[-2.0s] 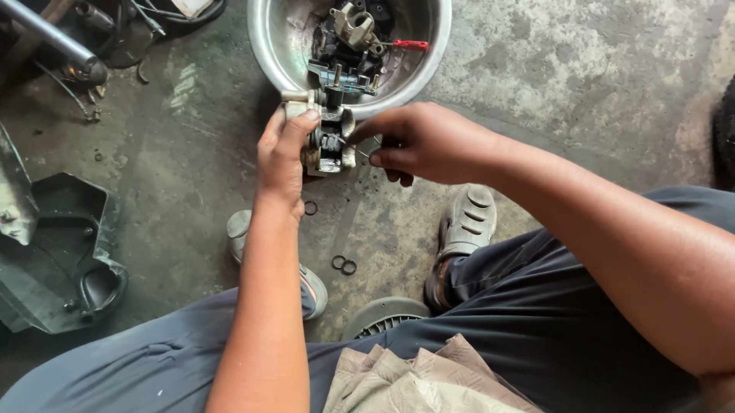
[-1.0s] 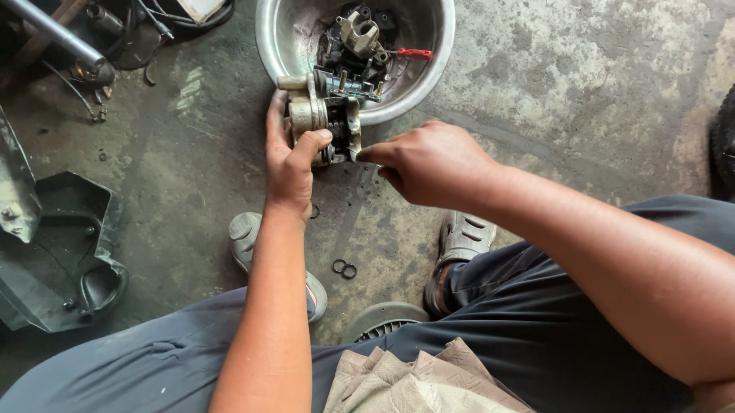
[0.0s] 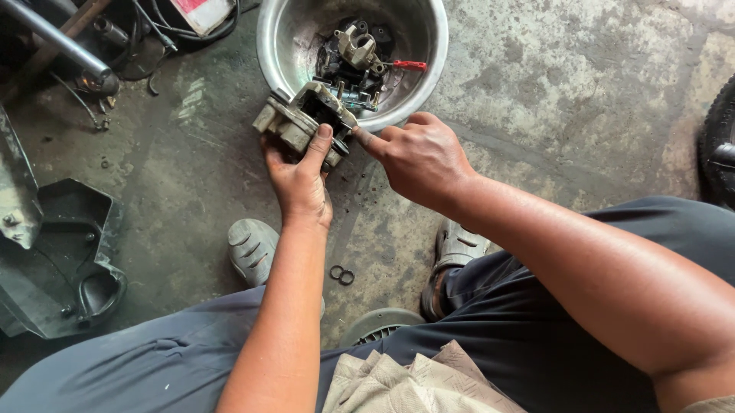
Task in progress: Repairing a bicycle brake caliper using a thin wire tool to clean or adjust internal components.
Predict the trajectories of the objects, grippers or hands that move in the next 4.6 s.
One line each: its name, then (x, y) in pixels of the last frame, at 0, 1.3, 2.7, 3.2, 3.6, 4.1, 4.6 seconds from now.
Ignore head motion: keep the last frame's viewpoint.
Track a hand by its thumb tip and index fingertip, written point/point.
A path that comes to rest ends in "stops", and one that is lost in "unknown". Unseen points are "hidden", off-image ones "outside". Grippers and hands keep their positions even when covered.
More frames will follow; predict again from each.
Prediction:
metal brake caliper: (305, 123) (298, 119) (259, 106) (298, 123) (317, 105) (298, 122) (300, 125)
thin hooked wire tool: hidden (346, 149) (374, 140) (377, 153) (383, 144) (401, 170) (381, 185)
left hand: (327, 130)/(286, 109) (320, 132)/(268, 112) (226, 84)/(226, 67) (257, 93)/(281, 81) (280, 81)/(299, 56) (270, 94)/(286, 95) (273, 95)/(292, 96)
right hand: (394, 148)/(359, 124) (357, 161)/(339, 125) (399, 150)/(369, 113) (388, 156)/(364, 138) (388, 171)/(370, 164) (407, 189)/(391, 181) (389, 203)/(387, 218)

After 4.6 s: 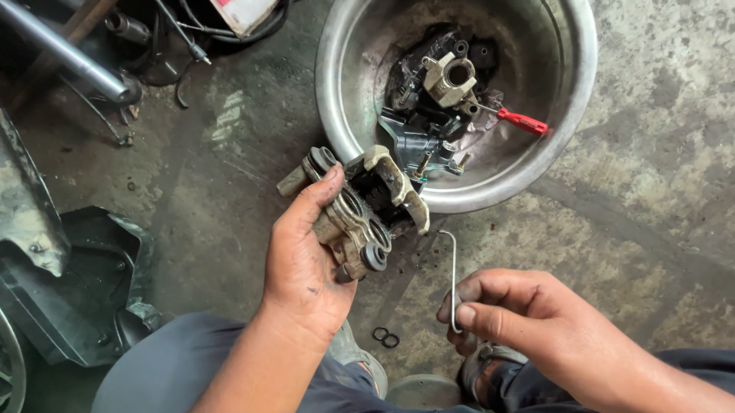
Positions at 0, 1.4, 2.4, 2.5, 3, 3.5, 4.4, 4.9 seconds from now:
metal brake caliper: (361, 210) (383, 218) (404, 232) (403, 232) (403, 228) (413, 240) (418, 223) (417, 231)
thin hooked wire tool: (454, 281) (434, 283) (412, 289) (413, 286) (414, 290) (413, 294) (483, 239) (496, 207)
left hand: (329, 174)/(351, 163) (361, 182)/(379, 177) (397, 195)/(406, 184) (393, 192)/(402, 180) (391, 190)/(405, 184) (408, 205)/(416, 191) (400, 200)/(420, 196) (393, 197)/(421, 199)
right hand: (463, 315)/(457, 327) (449, 365)/(467, 350) (442, 348)/(441, 335) (446, 351)/(442, 337) (430, 360)/(442, 348) (426, 365)/(435, 351) (468, 321)/(493, 307) (493, 292)/(505, 278)

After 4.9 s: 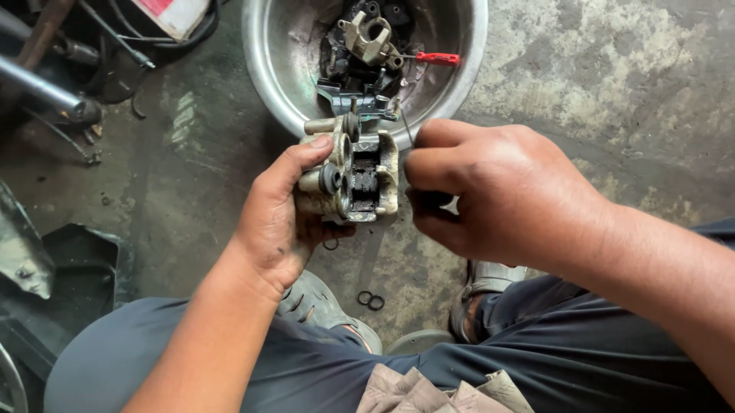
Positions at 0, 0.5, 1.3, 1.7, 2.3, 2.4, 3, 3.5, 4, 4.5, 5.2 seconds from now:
metal brake caliper: (351, 173) (341, 185) (337, 186) (337, 185) (338, 185) (337, 185) (337, 186) (339, 188) (341, 188) (345, 188) (348, 189)
thin hooked wire tool: (407, 128) (393, 177) (377, 155) (380, 178) (354, 176) (358, 179) (362, 191) (347, 180) (347, 182) (354, 191) (353, 186)
left hand: (317, 141)/(352, 145) (303, 150)/(341, 157) (304, 149)/(340, 160) (305, 147)/(337, 156) (307, 148)/(338, 160) (305, 146)/(338, 155) (306, 144)/(338, 158) (305, 140)/(340, 158) (305, 144)/(344, 162) (313, 145)/(344, 163) (317, 146)/(349, 163)
right hand: (424, 209)/(428, 191) (395, 191)/(397, 170) (380, 171)/(370, 161) (374, 198)/(366, 177) (385, 195)/(369, 171) (389, 196)/(376, 177) (380, 196)/(360, 187) (382, 194)/(357, 178) (393, 189)/(356, 177) (391, 197)/(360, 189) (395, 204)/(363, 194)

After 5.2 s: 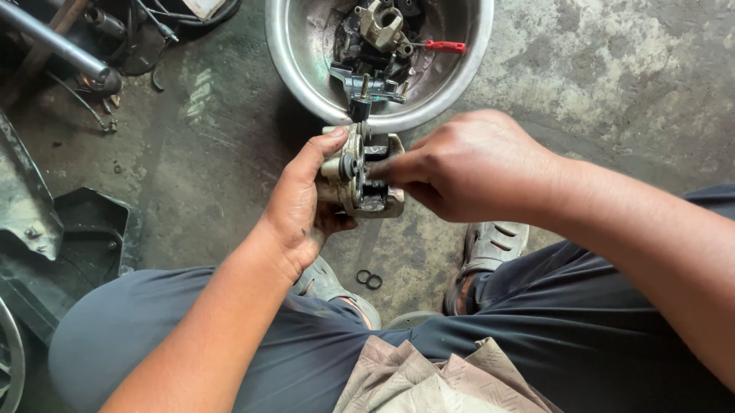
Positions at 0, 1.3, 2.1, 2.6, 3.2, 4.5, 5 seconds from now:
right hand: (406, 190)/(375, 179) (405, 179)/(375, 167) (402, 182)/(380, 176) (408, 171)/(376, 173) (408, 181)/(375, 179) (404, 183)/(377, 178) (400, 185)/(382, 167)

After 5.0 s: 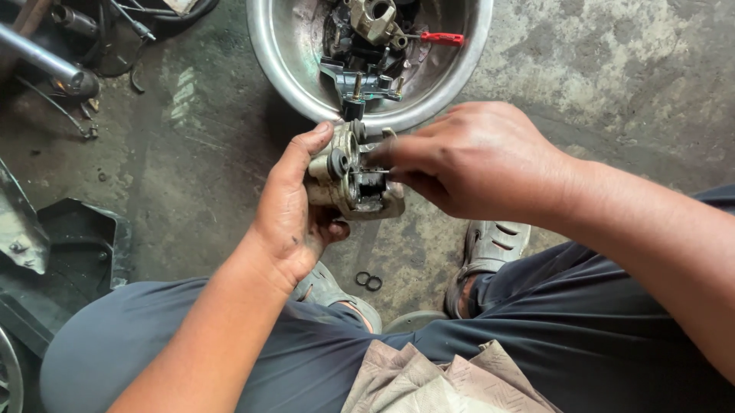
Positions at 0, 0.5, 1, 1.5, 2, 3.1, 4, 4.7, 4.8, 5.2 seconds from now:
thin hooked wire tool: (374, 172) (368, 190) (372, 172) (375, 192) (374, 191) (390, 170) (400, 166) (426, 83) (431, 68) (392, 150)
left hand: (318, 125)/(349, 148) (319, 126)/(347, 149) (322, 125)/(348, 145) (330, 130)/(353, 150) (327, 126)/(355, 146) (339, 137)/(357, 149) (337, 144)/(353, 145) (323, 141)/(355, 154) (317, 137)/(353, 154) (327, 137)/(355, 154)
right hand: (397, 180)/(378, 162) (402, 193)/(371, 185) (398, 180)/(374, 158) (400, 193)/(379, 190) (404, 194)/(382, 187) (393, 189)/(378, 186) (393, 179)/(380, 189) (440, 97)/(427, 89) (467, 60)/(450, 41) (411, 163)/(401, 134)

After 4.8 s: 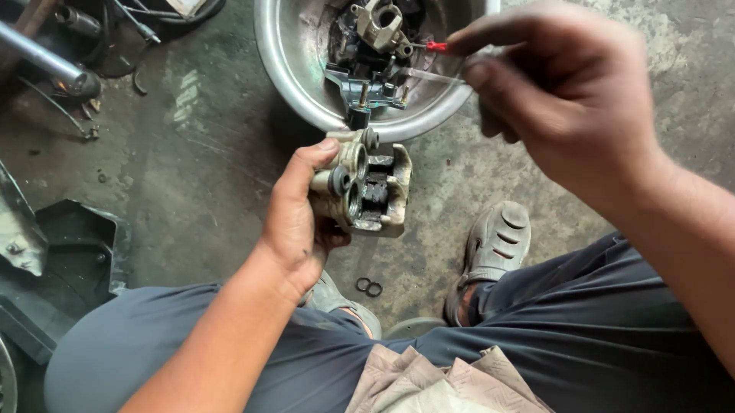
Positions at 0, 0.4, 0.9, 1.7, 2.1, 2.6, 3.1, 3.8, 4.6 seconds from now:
thin hooked wire tool: (439, 77) (398, 156) (404, 163) (398, 175) (390, 178) (391, 174) (387, 154) (383, 175) (377, 160)
left hand: (325, 142)/(358, 159) (335, 142)/(361, 159) (341, 144)/(363, 164) (336, 143)/(360, 164) (338, 150)/(360, 165) (337, 151)/(362, 162) (330, 142)/(362, 162) (338, 153)/(369, 155) (328, 149)/(355, 159)
right hand: (473, 70)/(458, 51) (417, 168)/(406, 140) (420, 171)/(410, 149) (408, 185)/(395, 172) (405, 190)/(386, 177) (406, 183)/(383, 173) (415, 157)/(399, 139) (404, 179)/(392, 178) (398, 174)/(396, 161)

